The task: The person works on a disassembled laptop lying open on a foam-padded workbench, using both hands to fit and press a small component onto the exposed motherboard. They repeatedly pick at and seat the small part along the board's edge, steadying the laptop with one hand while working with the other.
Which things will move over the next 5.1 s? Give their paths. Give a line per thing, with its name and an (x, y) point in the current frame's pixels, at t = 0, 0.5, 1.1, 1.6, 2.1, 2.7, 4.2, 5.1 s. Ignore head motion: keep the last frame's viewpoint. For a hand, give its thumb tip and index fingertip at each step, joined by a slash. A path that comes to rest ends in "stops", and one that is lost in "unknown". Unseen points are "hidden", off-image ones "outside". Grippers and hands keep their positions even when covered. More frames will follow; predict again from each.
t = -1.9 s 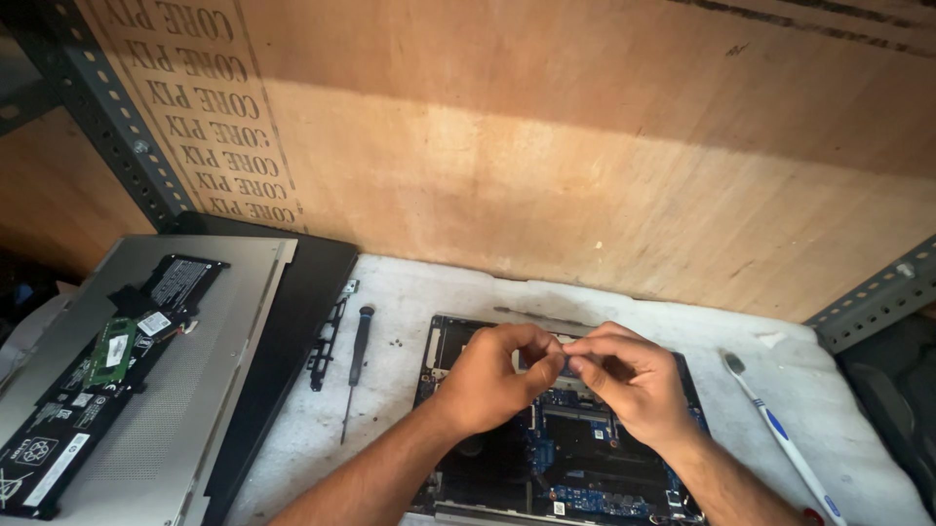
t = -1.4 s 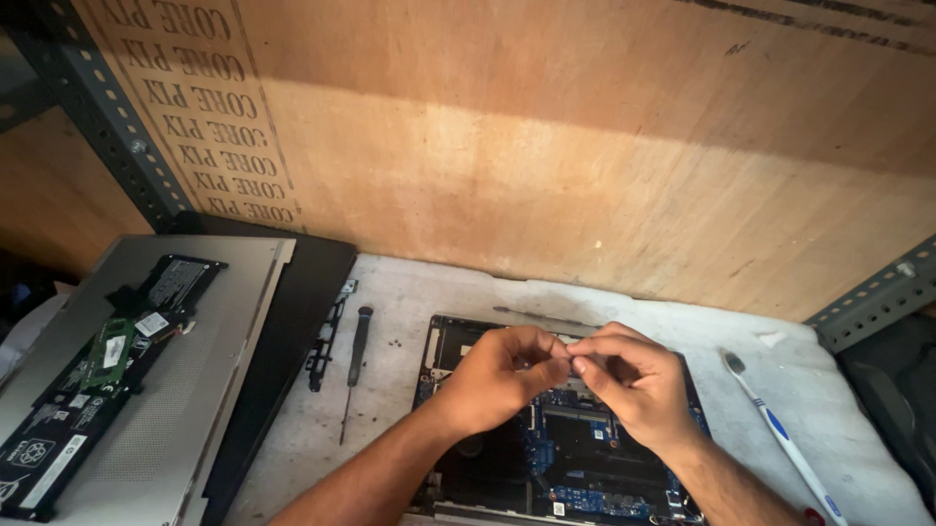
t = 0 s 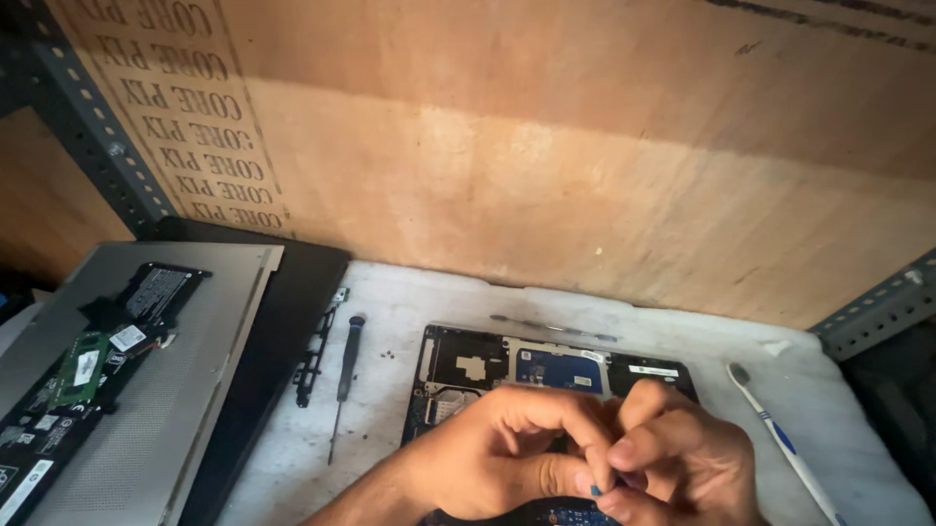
small flat ribbon cable: (600, 489) (570, 397) (571, 388) (594, 400) (596, 408) (589, 410) (590, 399) (589, 398)
left hand: (593, 488)/(596, 486) (563, 395)/(569, 394) (552, 382)/(556, 392) (584, 392)/(588, 401) (583, 393)/(585, 408) (579, 388)/(576, 406) (578, 421)/(574, 407) (557, 418)/(572, 397)
right hand: (610, 502)/(625, 458) (575, 402)/(577, 390) (582, 402)/(578, 381) (603, 413)/(601, 398) (604, 427)/(607, 405) (600, 421)/(600, 401) (591, 410)/(591, 405) (596, 406)/(590, 397)

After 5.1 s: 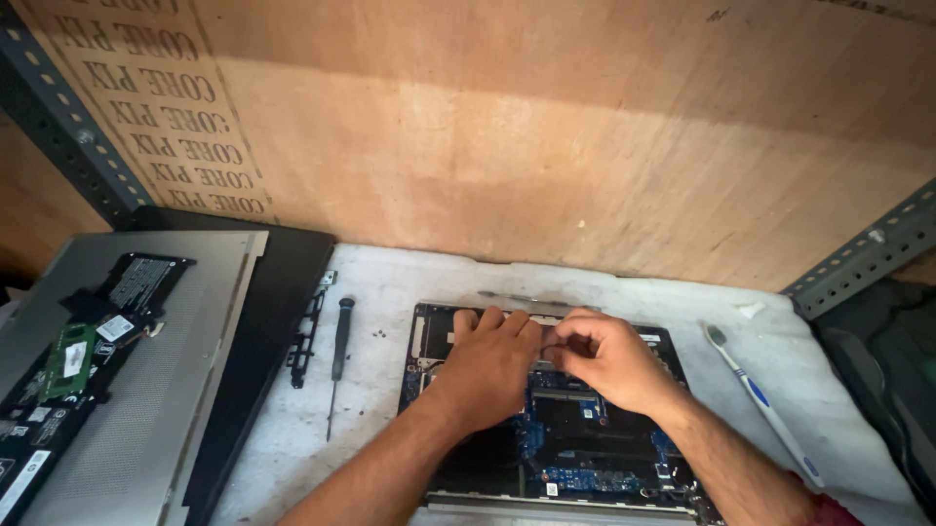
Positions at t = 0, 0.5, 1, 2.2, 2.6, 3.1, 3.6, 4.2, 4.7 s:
small flat ribbon cable: (544, 351) (534, 363) (531, 360) (525, 360) (542, 362) (540, 367) (527, 369) stops
left hand: (517, 367)/(528, 349) (527, 352)/(525, 343) (522, 352)/(523, 346) (524, 371)/(531, 370) (524, 370)/(528, 368) (524, 367)/(527, 366) (523, 376)/(516, 368) stops
right hand: (551, 358)/(546, 352) (550, 375)/(550, 374) (555, 358)/(549, 355) (558, 348)/(553, 346) (555, 360)/(551, 355) (554, 367)/(548, 362) (543, 377)/(537, 376) (536, 387)/(537, 379) (534, 388)/(535, 378)

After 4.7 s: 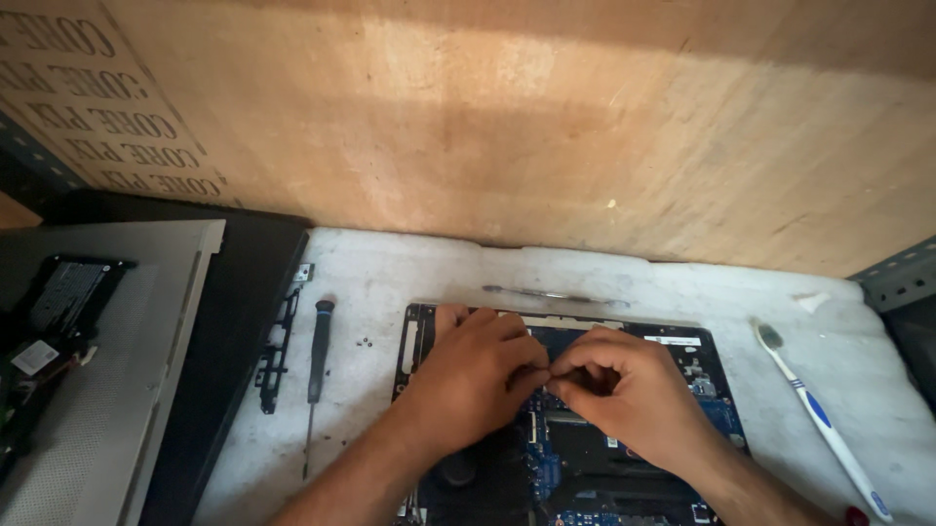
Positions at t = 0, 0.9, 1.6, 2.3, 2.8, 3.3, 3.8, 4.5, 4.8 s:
small flat ribbon cable: (550, 377) (548, 377) (548, 376) (554, 355) (557, 363) stops
right hand: (555, 392)/(557, 381) (553, 391)/(557, 380) (555, 390)/(556, 379) (562, 364)/(568, 356) (585, 363)/(571, 360) (584, 378)/(566, 376) stops

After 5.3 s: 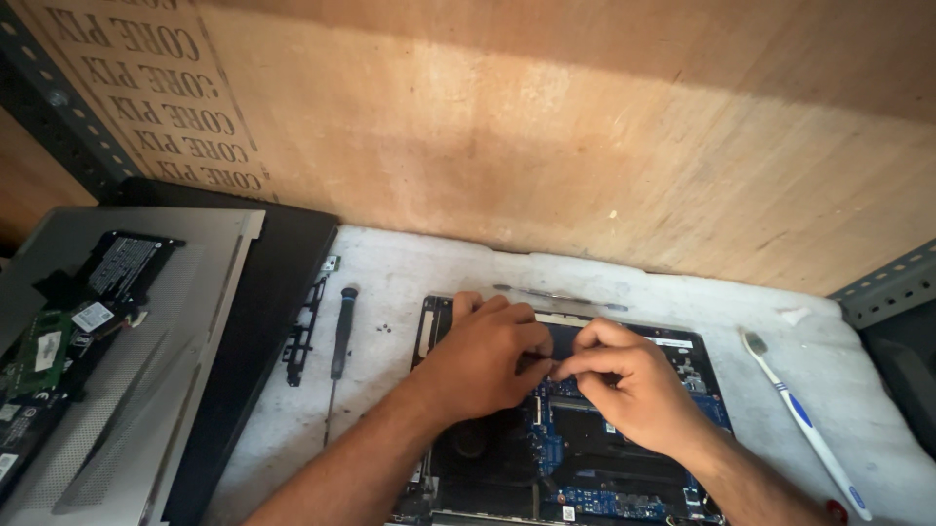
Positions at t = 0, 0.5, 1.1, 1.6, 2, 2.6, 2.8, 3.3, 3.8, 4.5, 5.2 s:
small flat ribbon cable: (553, 368) (555, 368) (552, 367) (552, 368) (563, 367) (556, 366) (558, 367) (559, 367) (558, 365) (578, 355) (577, 357)
left hand: (539, 373)/(534, 368) (543, 370)/(535, 366) (539, 373)/(537, 367) (534, 375)/(548, 374) (536, 378)/(553, 379) (529, 372)/(539, 371) (531, 376)/(541, 374) (532, 386)/(543, 382) (528, 389)/(540, 380) (565, 363)/(567, 357) (569, 363)/(559, 352)
right hand: (583, 380)/(564, 378) (583, 378)/(565, 377) (583, 381)/(563, 380) (582, 374)/(565, 375) (582, 367)/(573, 364) (576, 368)/(569, 363) (577, 366)/(572, 362) (570, 367)/(567, 364) (574, 368)/(567, 362) (592, 362)/(583, 325) (594, 366)/(583, 342)

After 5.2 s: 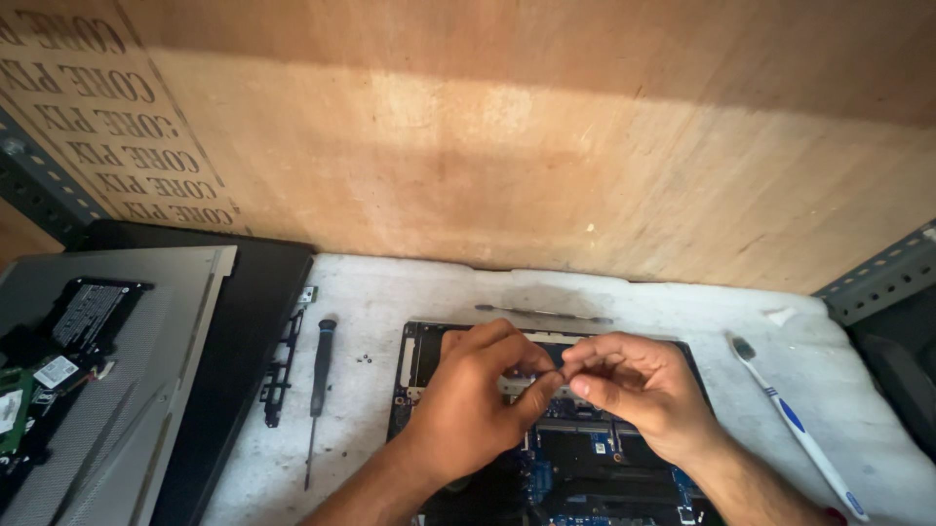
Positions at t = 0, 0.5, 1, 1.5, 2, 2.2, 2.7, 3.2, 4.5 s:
small flat ribbon cable: (563, 377) (582, 388) (582, 391) (581, 388) (579, 390) (569, 384) (571, 375) (568, 371) (572, 389)
left hand: (554, 386)/(543, 376) (571, 406)/(580, 386) (571, 409)/(575, 387) (565, 409)/(572, 388) (558, 415)/(571, 396) (558, 397)/(561, 381) (562, 381)/(567, 375) (558, 372)/(572, 378) (557, 416)/(560, 398)
right hand: (583, 384)/(570, 360) (596, 387)/(616, 373) (594, 388)/(614, 379) (587, 393)/(611, 380) (584, 391)/(596, 370) (577, 391)/(567, 383) (579, 389)/(581, 371) (583, 384)/(583, 366) (593, 384)/(579, 383)

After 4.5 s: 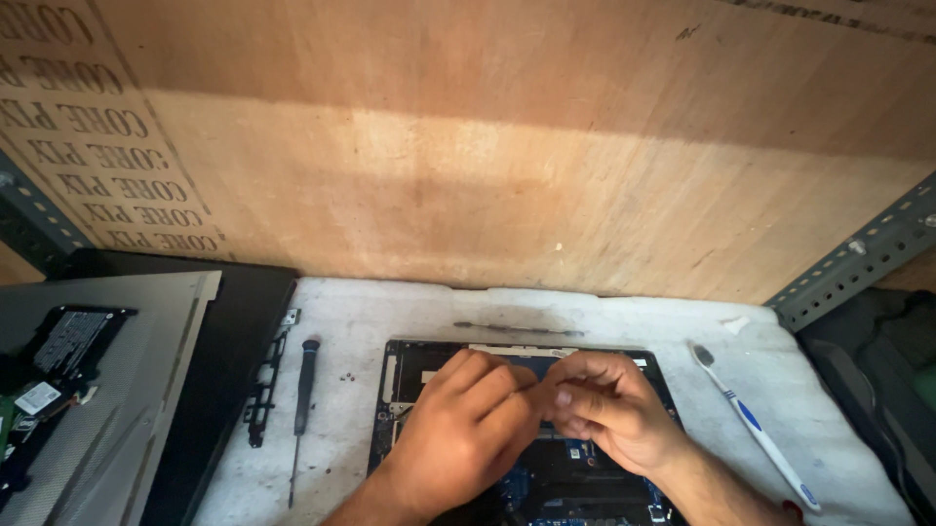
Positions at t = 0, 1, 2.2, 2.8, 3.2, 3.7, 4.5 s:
small flat ribbon cable: (546, 397) (498, 389) (495, 395) stops
left hand: (531, 422)/(532, 403) (473, 395)/(509, 390) stops
right hand: (566, 393)/(554, 393) (524, 415)/(518, 404) stops

